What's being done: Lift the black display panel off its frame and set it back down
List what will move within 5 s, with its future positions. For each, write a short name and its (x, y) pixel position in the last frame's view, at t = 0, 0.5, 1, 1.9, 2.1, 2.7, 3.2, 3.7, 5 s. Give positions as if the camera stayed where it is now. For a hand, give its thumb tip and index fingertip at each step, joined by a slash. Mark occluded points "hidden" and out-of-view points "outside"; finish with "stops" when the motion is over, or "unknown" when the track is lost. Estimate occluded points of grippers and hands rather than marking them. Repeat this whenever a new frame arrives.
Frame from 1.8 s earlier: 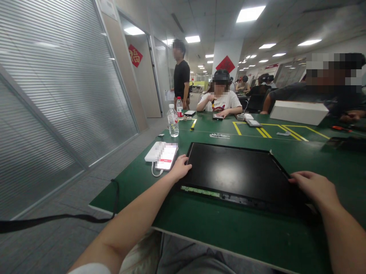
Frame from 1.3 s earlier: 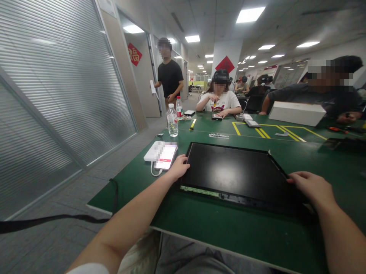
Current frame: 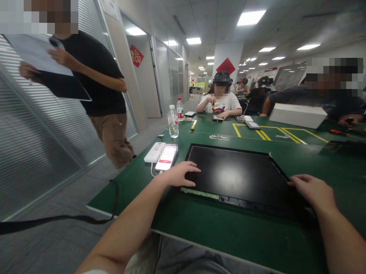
left hand: (194, 186)/(201, 173) (194, 189)/(204, 178) (194, 188)/(202, 184) (185, 171)/(193, 166) (182, 170)/(193, 167) (182, 169)/(191, 161) (181, 168)/(189, 158) (188, 162)/(189, 153) (195, 165)/(193, 155)

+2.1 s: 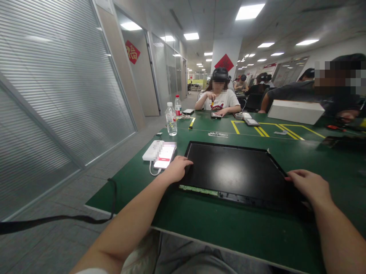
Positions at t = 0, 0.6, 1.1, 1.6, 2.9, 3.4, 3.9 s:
black display panel: (233, 169) (233, 169) (233, 169) (233, 165) (233, 165) (233, 163) (233, 161)
left hand: (181, 168)/(192, 164) (180, 166)/(189, 158) (180, 166)/(188, 155) (187, 159)/(188, 150) (194, 162)/(192, 152) (195, 162)/(193, 151) (196, 159)/(195, 147)
right hand: (289, 173)/(288, 178) (289, 173)/(287, 176) (284, 176)/(284, 177) (284, 175)/(285, 178) (282, 175)/(285, 177) (282, 175)/(285, 177) (281, 172)/(285, 170)

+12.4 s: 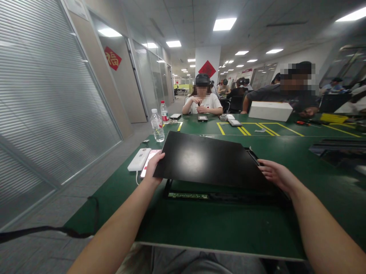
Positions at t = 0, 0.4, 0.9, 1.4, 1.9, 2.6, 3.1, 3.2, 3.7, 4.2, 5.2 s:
black display panel: (209, 161) (212, 162) (215, 164) (218, 166) stops
left hand: (166, 154)/(167, 150) (171, 156)/(171, 151) (174, 157)/(174, 152) (179, 161)/(179, 157) (180, 160)/(179, 157) (179, 163)/(180, 154) (180, 164)/(180, 156) (181, 164)/(181, 156) (181, 165)/(181, 157) (180, 166)/(179, 157) (180, 165)/(176, 157)
right hand: (260, 164)/(256, 162) (267, 161)/(263, 159) (272, 161)/(267, 160) unknown

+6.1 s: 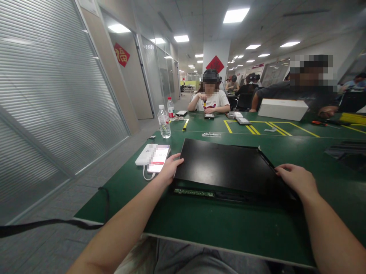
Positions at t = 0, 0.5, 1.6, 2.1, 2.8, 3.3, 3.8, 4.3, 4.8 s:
left hand: (186, 159)/(182, 153) (185, 160)/(183, 154) (186, 161)/(185, 153) (185, 165)/(187, 158) (185, 167)/(184, 161) (187, 169)/(184, 161) (190, 179)/(193, 165) (188, 189)/(196, 170) (187, 188)/(197, 171)

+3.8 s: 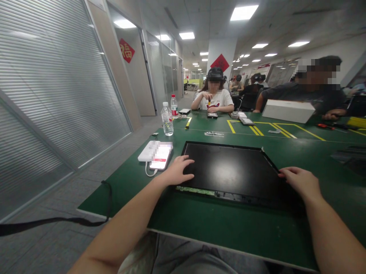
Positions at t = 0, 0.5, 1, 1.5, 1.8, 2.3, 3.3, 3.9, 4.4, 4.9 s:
left hand: (192, 177)/(195, 163) (189, 186)/(198, 168) (189, 186)/(200, 170) (188, 185)/(200, 171) (190, 184)/(197, 169) (183, 165)/(188, 163) (177, 167)/(187, 167) (180, 165)/(185, 159) (178, 162)/(185, 155) (183, 159)/(182, 152)

